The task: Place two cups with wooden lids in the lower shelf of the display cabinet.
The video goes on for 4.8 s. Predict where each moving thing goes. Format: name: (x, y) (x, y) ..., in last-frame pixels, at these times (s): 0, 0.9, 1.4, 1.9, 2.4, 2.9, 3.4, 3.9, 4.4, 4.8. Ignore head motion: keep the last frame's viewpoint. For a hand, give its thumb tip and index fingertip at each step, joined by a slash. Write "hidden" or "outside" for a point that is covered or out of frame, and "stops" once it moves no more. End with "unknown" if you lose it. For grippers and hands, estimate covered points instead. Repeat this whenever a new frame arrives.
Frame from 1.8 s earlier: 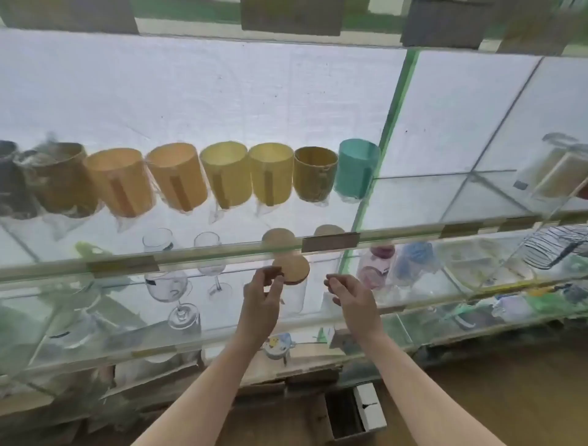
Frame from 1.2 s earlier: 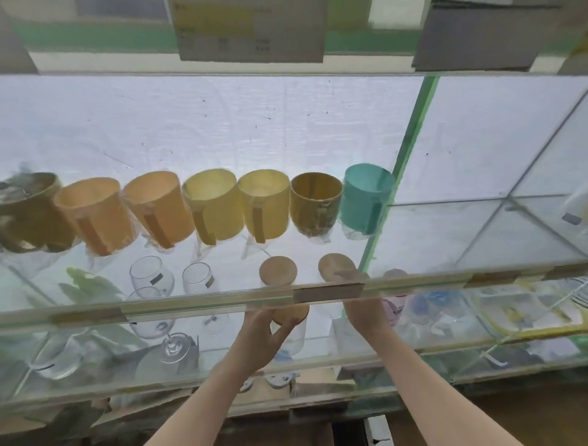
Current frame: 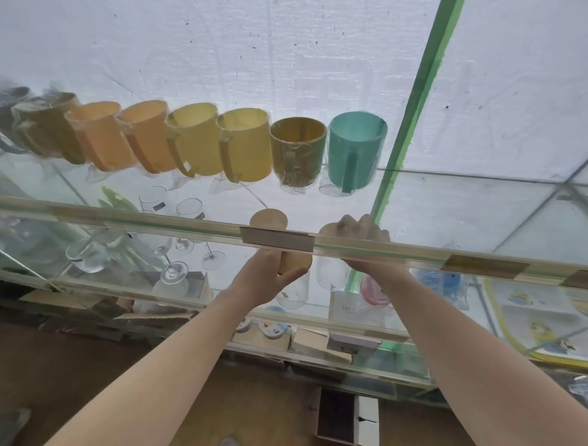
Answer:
glass cup with wooden lid: (336, 255) (351, 273) (352, 276) (350, 279) (343, 290) (343, 290) (343, 290) (343, 290) (343, 290) (346, 282)
glass cup with wooden lid: (269, 229) (269, 229) (269, 229) (269, 229) (270, 238) (272, 238) (255, 268) stops
left hand: (304, 267)/(290, 251) (310, 275)/(298, 240) (311, 272)/(304, 238) (315, 271)/(306, 246) (258, 237)/(262, 211) (262, 232)/(261, 209) (252, 268)/(252, 237) (254, 271)/(262, 235) (253, 271)/(263, 233) (265, 266)/(271, 228)
right hand: (342, 242)/(343, 235) (328, 259)/(344, 244) (330, 261)/(341, 259) (326, 256)/(354, 252) (284, 255)/(301, 229) (277, 259)/(292, 238) (279, 268)/(296, 247) (281, 268)/(297, 245) (280, 268)/(293, 249) (330, 257)/(336, 266)

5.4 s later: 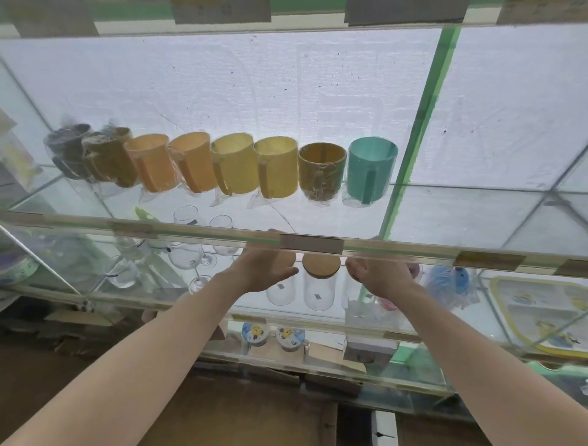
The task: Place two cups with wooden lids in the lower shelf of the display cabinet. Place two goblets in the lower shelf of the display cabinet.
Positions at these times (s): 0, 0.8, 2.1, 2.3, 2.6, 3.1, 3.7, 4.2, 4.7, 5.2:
glass cup with wooden lid: (281, 278) (267, 274) stops
clear goblet: (189, 261) (189, 261) (188, 258) (191, 259) (187, 260) (188, 261) (202, 259) (198, 257) (205, 259) (206, 259)
clear goblet: (224, 238) (224, 238) (224, 238) (220, 242) (220, 247) (219, 249) (228, 260) stops
left hand: (296, 267)/(288, 252) (202, 279)/(207, 248) (173, 248)/(180, 243) (176, 250)/(180, 244) (174, 256)/(171, 251) (176, 252)/(180, 257) (195, 251)/(196, 249) (197, 250)/(183, 252) (201, 252)/(200, 253) (202, 255)/(207, 252)
right hand: (350, 257)/(368, 264) (208, 269)/(220, 241) (230, 244)/(220, 238) (223, 246)/(218, 242) (225, 245)/(223, 242) (222, 246)/(222, 246) (221, 256)/(240, 255) (222, 258)/(241, 251) (223, 259)/(241, 245) (222, 258)/(241, 246)

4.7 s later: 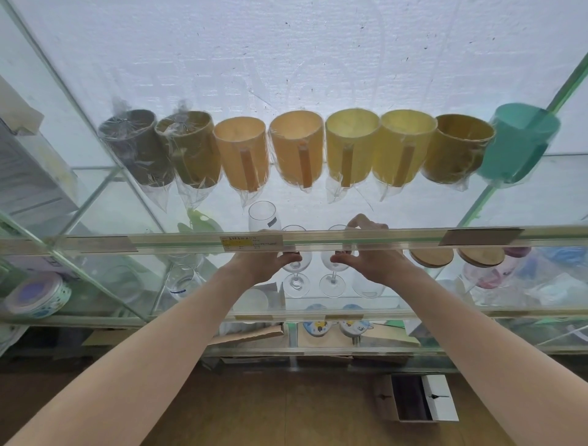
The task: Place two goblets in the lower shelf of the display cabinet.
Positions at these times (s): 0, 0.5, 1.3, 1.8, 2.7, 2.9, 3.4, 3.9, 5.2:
clear goblet: (265, 221) (265, 221) (265, 221) (264, 224) (257, 263) stops
left hand: (299, 254)/(289, 254) (302, 256)/(295, 251) (292, 269)/(281, 218) (272, 224)/(265, 220) (256, 255)/(256, 253) (255, 254)/(257, 250) (256, 255)/(257, 244) (257, 258)/(259, 248) (256, 252)/(254, 239)
right hand: (332, 259)/(351, 241) (331, 258)/(350, 242) (311, 268)/(318, 229) (292, 258)/(299, 244) (299, 252)/(304, 254) (298, 252)/(303, 252) (298, 253)/(303, 255) (294, 256)/(302, 246) (306, 256)/(307, 248)

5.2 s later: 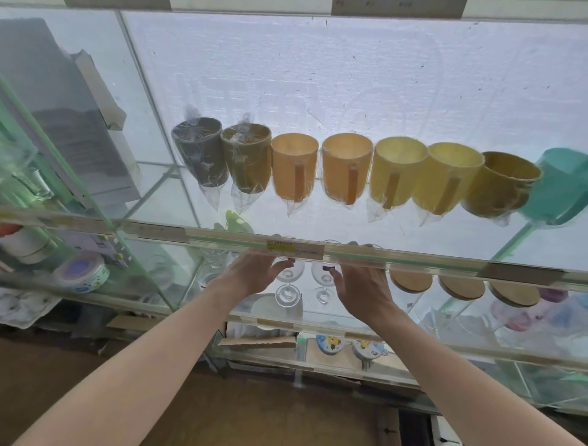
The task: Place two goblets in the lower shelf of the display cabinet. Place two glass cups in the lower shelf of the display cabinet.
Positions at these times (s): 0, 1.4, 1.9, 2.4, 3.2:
clear glass cup: (218, 257) (218, 257) (239, 259) (238, 261) (251, 277)
left hand: (290, 259)/(288, 247) (201, 290)/(196, 269) (207, 288)/(213, 269) (200, 287)/(213, 278) (198, 281)/(205, 287)
right hand: (337, 269)/(339, 262) (214, 298)/(213, 273) (229, 255)/(229, 252) (235, 265)/(230, 264) (232, 286)/(239, 284)

